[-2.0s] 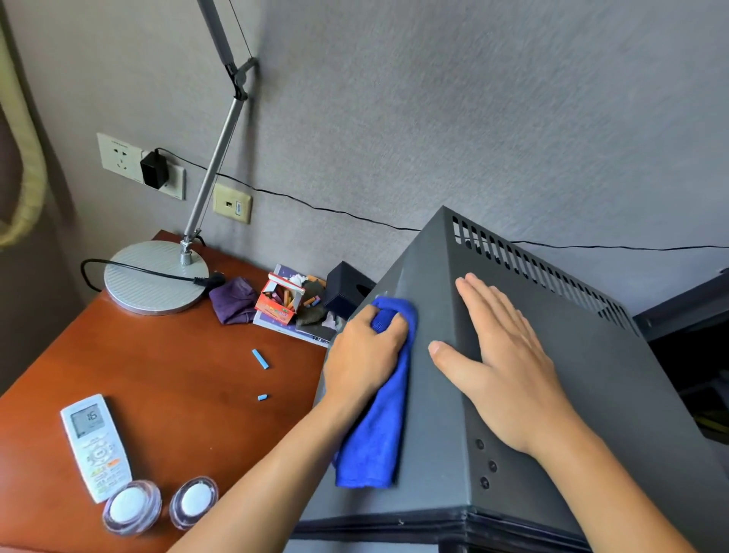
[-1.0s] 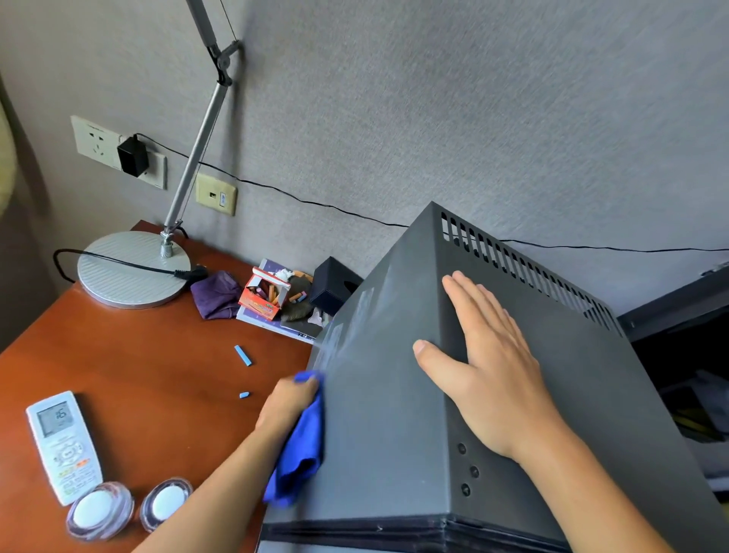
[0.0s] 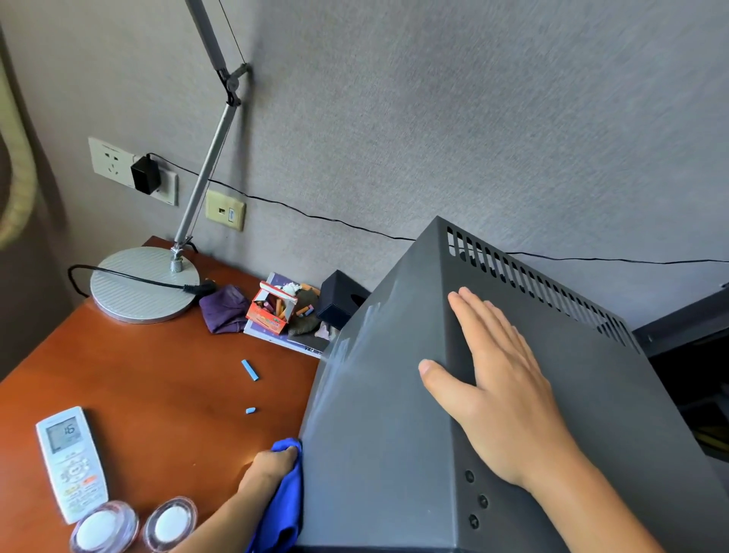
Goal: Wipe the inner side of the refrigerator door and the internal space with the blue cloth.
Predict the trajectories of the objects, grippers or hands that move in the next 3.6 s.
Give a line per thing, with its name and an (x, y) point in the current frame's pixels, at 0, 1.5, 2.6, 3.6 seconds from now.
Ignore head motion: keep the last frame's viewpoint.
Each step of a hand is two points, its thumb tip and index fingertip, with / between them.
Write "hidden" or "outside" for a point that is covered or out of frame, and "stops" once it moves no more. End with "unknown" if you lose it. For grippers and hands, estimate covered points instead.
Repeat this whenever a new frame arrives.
blue cloth: (281, 502) (389, 277) (358, 327) (284, 440)
left hand: (295, 458)/(283, 476) (411, 230)/(407, 241) (374, 315)/(380, 311) (296, 408)/(308, 413)

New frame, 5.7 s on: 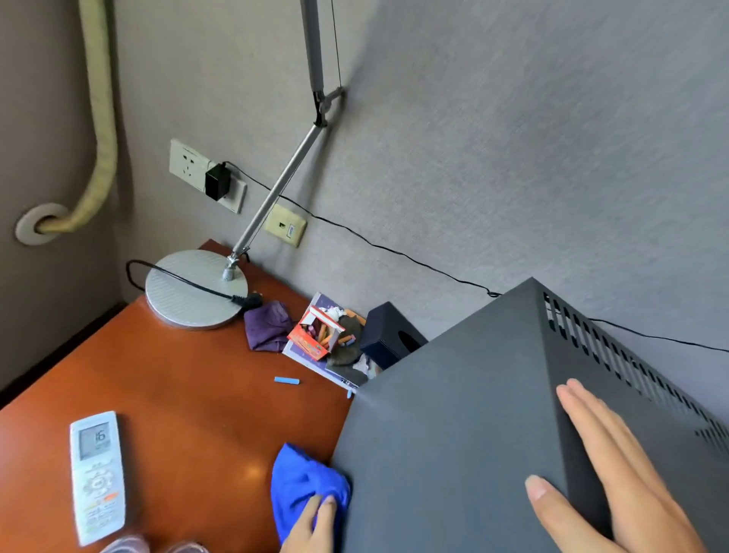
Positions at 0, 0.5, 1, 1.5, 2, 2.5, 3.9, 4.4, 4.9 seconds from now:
blue cloth: hidden hidden (363, 524) outside outside outside outside outside hidden

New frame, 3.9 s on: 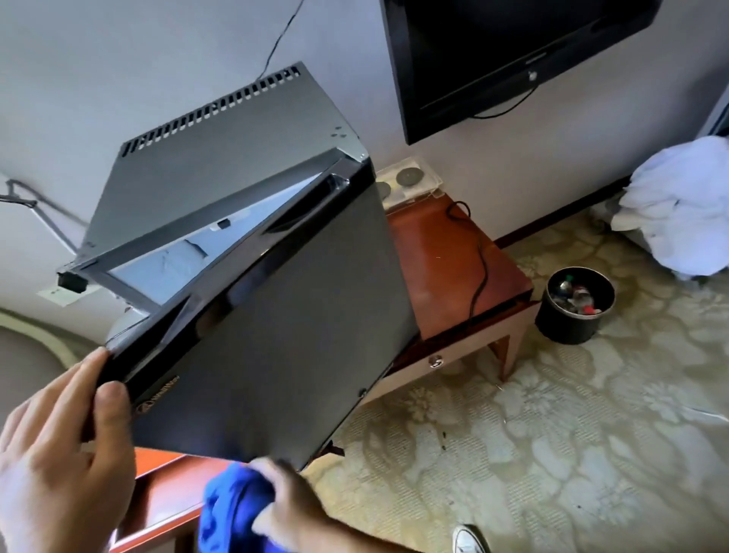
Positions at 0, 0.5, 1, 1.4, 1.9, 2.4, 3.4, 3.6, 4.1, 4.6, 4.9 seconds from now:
blue cloth: (233, 511) (392, 292) (170, 543) (151, 398) (470, 379) (468, 296) (405, 165) (393, 151) (349, 113) (332, 104) (399, 136)
dark grey mini refrigerator door: (279, 342) (276, 346) (273, 350) (276, 381) (292, 308) (280, 277) stops
right hand: (268, 511)/(247, 463) (396, 272)/(411, 250) (194, 548)/(168, 504) (144, 444)/(121, 365) (483, 385)/(463, 350) (471, 271)/(470, 266) (389, 125)/(387, 122) (398, 171)/(382, 116) (340, 95)/(340, 94) (334, 64)/(335, 80) (385, 109)/(377, 108)

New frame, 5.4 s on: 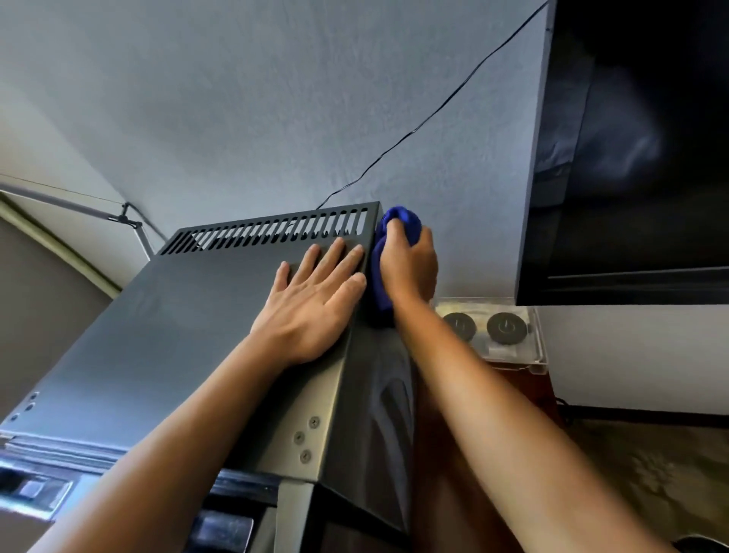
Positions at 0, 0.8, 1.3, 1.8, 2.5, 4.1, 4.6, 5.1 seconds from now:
blue cloth: (387, 257) (382, 517) (360, 505) outside outside (412, 507) (403, 464) (385, 430)
left hand: (356, 277)/(361, 242) (358, 276)/(365, 247) (371, 314)/(369, 248) (368, 310)/(369, 248) (369, 309)/(370, 246) (360, 272)/(365, 244) (375, 298)/(369, 245) (372, 290)/(367, 245)
right hand: (396, 221)/(399, 230) (376, 491)/(386, 481) (358, 437)/(367, 427) (409, 504)/(414, 502) (406, 510)/(402, 502) (405, 490)/(408, 487) (413, 413)/(413, 415) (396, 365)/(398, 357)

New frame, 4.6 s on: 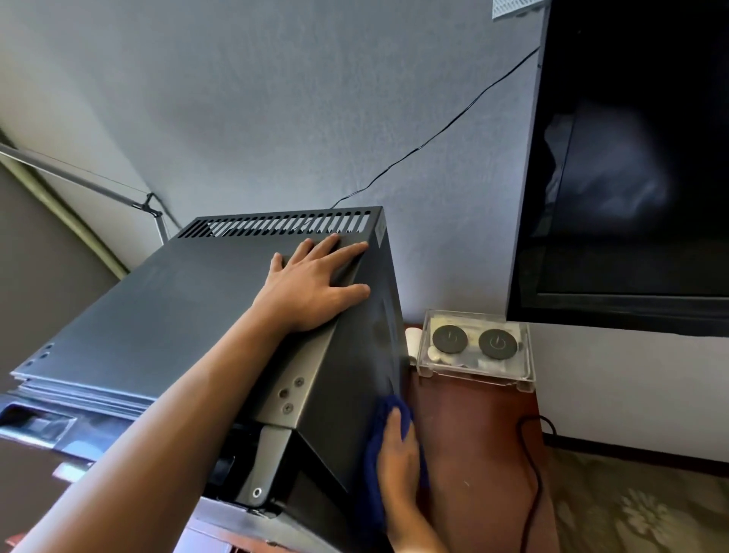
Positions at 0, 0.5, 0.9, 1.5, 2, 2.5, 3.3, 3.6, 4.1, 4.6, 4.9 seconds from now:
blue cloth: (382, 456) (366, 414) (378, 419) (392, 271) (396, 288) (380, 285) (366, 433) (389, 313) (396, 291) (386, 362) (397, 283)
left hand: (367, 286)/(367, 240) (365, 278)/(366, 240) (361, 266)/(365, 239) (351, 250)/(365, 236) (355, 256)/(365, 237) (343, 257)/(363, 237) (361, 289)/(365, 237) stops
right hand: (396, 407)/(396, 412) (382, 353)/(385, 350) (383, 398)/(389, 385) (384, 258)/(386, 251) (383, 276)/(400, 259) (378, 256)/(385, 249) (321, 452)/(371, 403) (388, 290)/(397, 284) (399, 271)/(405, 264) (376, 346)/(393, 333) (397, 252)/(392, 259)

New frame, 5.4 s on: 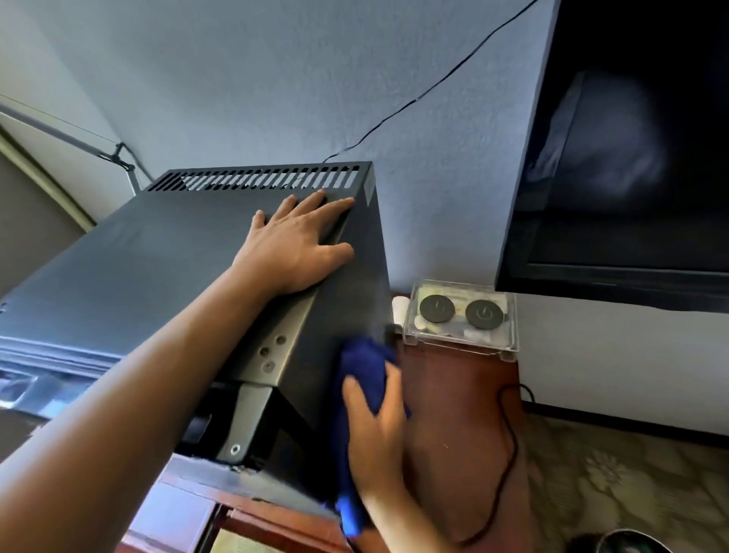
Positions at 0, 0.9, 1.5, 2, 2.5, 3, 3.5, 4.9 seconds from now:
blue cloth: (359, 410) (369, 406) (367, 365) (377, 438) (382, 319) (392, 424) (384, 289) (385, 261)
left hand: (348, 249)/(352, 198) (336, 325)/(345, 325) (335, 322)/(349, 322) (337, 321)/(350, 322) (335, 320)/(350, 320) (336, 320)/(351, 320) (337, 318)/(357, 316) (347, 245)/(346, 217)
right hand: (347, 384)/(361, 362) (376, 367)/(379, 368) (375, 312)/(373, 320) (385, 395)/(385, 406) (381, 268)/(379, 286) (385, 377)/(390, 393) (391, 255)/(389, 262) (384, 238)/(386, 235)

